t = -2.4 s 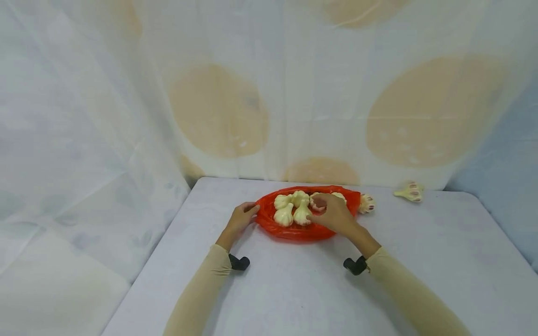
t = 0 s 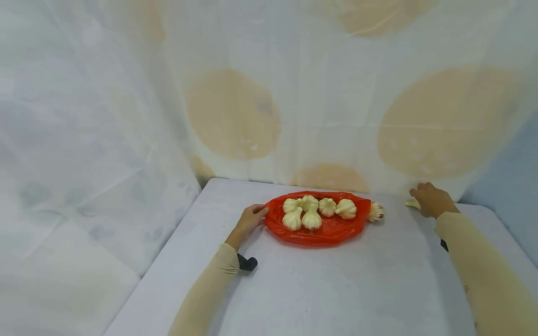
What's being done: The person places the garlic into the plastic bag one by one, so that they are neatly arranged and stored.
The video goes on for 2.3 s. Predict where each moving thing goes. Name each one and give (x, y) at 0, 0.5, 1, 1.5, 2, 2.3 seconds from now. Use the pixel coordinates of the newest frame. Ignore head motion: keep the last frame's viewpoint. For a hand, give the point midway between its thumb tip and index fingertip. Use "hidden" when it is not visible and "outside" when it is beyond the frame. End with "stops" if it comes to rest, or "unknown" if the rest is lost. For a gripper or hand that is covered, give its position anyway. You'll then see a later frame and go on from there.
white garlic bulb: (415, 203) (416, 204) (417, 197) (407, 189) (385, 189) (364, 193)
right hand: (417, 203) (421, 205) (422, 201) (406, 191) (382, 191) (363, 193)

